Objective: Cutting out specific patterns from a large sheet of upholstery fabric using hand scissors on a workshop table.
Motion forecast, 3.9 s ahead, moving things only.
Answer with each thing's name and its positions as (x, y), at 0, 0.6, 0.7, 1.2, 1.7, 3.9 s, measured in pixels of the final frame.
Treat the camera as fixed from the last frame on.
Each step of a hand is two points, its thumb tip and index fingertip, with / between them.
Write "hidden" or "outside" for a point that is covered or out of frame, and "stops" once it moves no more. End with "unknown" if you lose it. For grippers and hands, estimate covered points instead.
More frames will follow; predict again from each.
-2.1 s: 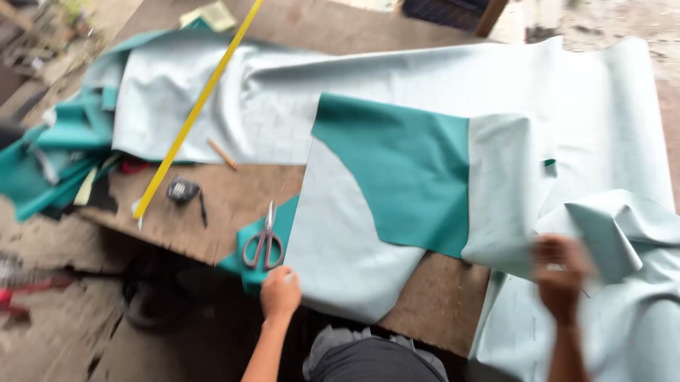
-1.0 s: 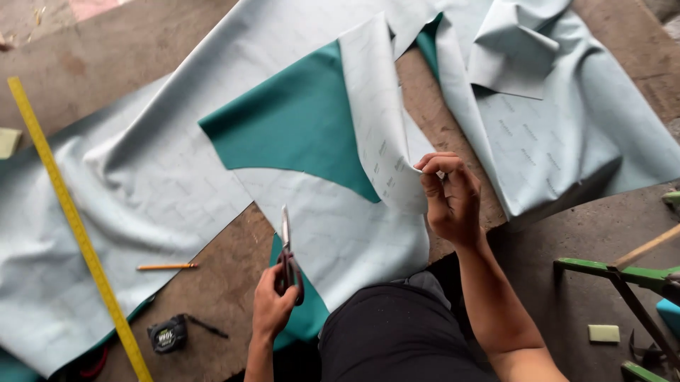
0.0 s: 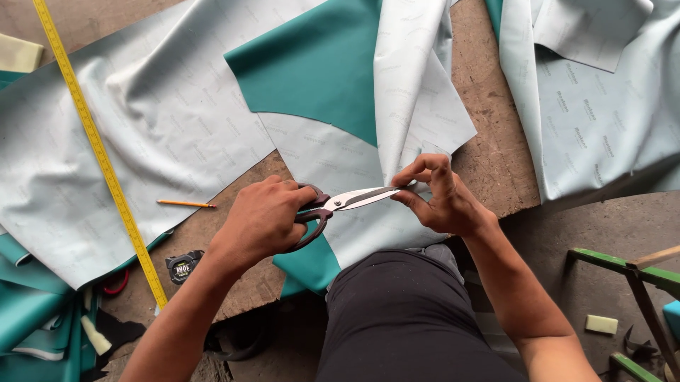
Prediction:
scissors with maroon handles: (334, 204) (334, 207) (336, 207) (331, 198) (273, 219) (273, 219)
long teal fabric panel with grey backing: (356, 111) (349, 116) (349, 117) (351, 118) (355, 131) (287, 96)
left hand: (294, 221)/(315, 205) (293, 225)/(315, 209) (294, 224)/(315, 209) (318, 219)/(318, 202) (311, 250)/(291, 238) (99, 13)/outside
right hand: (395, 194)/(414, 174) (394, 199)/(410, 179) (394, 197)/(411, 177) (394, 188)/(415, 170) (391, 210)/(401, 199) (377, 177)/(392, 128)

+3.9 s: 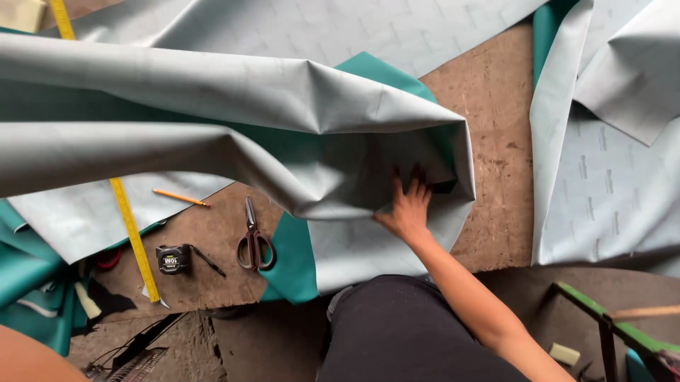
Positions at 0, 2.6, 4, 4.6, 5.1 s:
long teal fabric panel with grey backing: (287, 138) (457, 122) (418, 146) (378, 133) (395, 141)
left hand: (89, 49)/(81, 23) (255, 209)/(244, 181) unknown

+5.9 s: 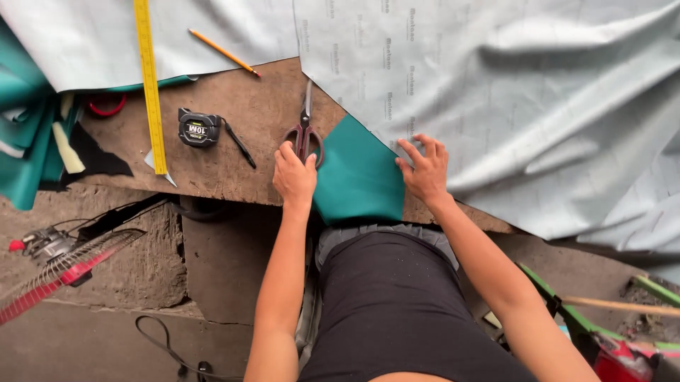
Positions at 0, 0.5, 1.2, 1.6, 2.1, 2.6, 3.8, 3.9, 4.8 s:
scissors with maroon handles: (305, 125) (290, 148) (379, 180) (384, 168) (381, 159) stops
left hand: (315, 158)/(292, 147) (320, 168)/(298, 167) (391, 209)/(383, 196) (392, 195)/(384, 185) (390, 188)/(382, 179) (392, 190)/(386, 182) stops

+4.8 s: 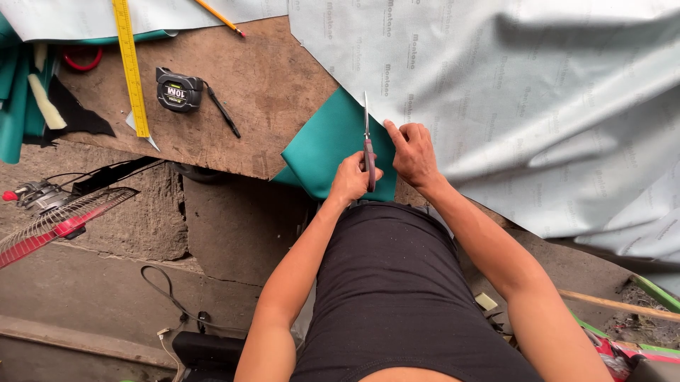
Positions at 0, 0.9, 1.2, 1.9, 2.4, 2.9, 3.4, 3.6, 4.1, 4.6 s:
scissors with maroon handles: (368, 143) (367, 131) (366, 125) (365, 110) (367, 104) (365, 100) (359, 120) (369, 109) (370, 98) (370, 98)
long teal fabric panel with grey backing: (497, 90) (502, 90) (503, 89) (517, 79) (523, 77) (526, 76) (528, 76) (531, 78) (532, 75) (528, 69)
left hand: (381, 176)/(378, 163) (382, 162)/(378, 145) (380, 160)/(375, 144) (379, 144)/(372, 140) (382, 141)/(372, 137) (381, 134)/(373, 127) (371, 154)/(373, 141) (385, 144)/(378, 136) (388, 131)/(378, 132) (384, 134)/(376, 134)
right hand: (403, 136)/(386, 123) (403, 138)/(387, 124) (403, 138)/(386, 124) (403, 140)/(388, 127) (403, 142)/(389, 128) (403, 139)/(391, 127) (422, 121)/(417, 117) (401, 124)/(407, 109) (398, 127)/(393, 116) (400, 128)/(393, 116)

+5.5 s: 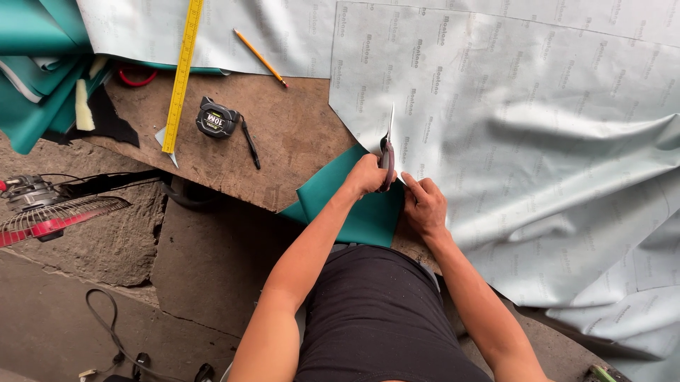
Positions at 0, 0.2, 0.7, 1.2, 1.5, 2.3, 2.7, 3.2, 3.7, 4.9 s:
scissors with maroon handles: (388, 146) (389, 141) (391, 135) (392, 128) (394, 121) (395, 105) (396, 94) (395, 84) (395, 74) (400, 49)
long teal fabric panel with grey backing: (515, 157) (517, 154) (514, 156) (520, 157) (524, 156) (526, 151) (530, 153) (530, 154) (536, 152) (561, 149)
left hand: (398, 179)/(390, 180) (398, 173)/(392, 173) (396, 165)/(392, 165) (398, 157)/(393, 157) (400, 151)/(394, 151) (399, 137)/(397, 135) (402, 128)/(396, 127) (400, 117)/(397, 116) (398, 104)/(396, 106) (405, 84)/(402, 85)

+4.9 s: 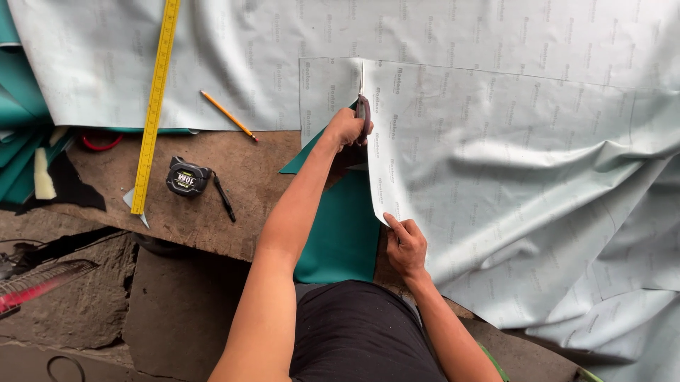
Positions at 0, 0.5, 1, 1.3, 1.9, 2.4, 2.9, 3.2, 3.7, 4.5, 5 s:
scissors with maroon handles: (362, 102) (362, 96) (362, 89) (322, 96) (292, 238) (276, 217) (283, 223) stops
long teal fabric panel with grey backing: (515, 186) (514, 189) (516, 186) (518, 196) (500, 202) (509, 213) (522, 254) (526, 308) (493, 324) outside (514, 243)
small grey and teal fabric offcut: hidden hidden (324, 98) (295, 107) (297, 142) stops
left hand: (370, 132)/(367, 133) (369, 125)/(366, 126) (367, 118)/(365, 118) (340, 122)/(340, 124) (314, 254)/(300, 245) (290, 241)/(270, 225) (354, 260)/(365, 232) (380, 279)/(396, 268) (280, 223)/(304, 229) (357, 327)/(359, 337) (483, 199)/(489, 185)
right hand: (391, 229)/(385, 216) (391, 230)/(385, 218) (391, 229)/(385, 216) (382, 234)/(383, 219) (370, 242)/(379, 222) (384, 233)/(384, 226) (391, 281)/(393, 280) (396, 325)/(392, 327) outside outside (553, 323)/(569, 330)

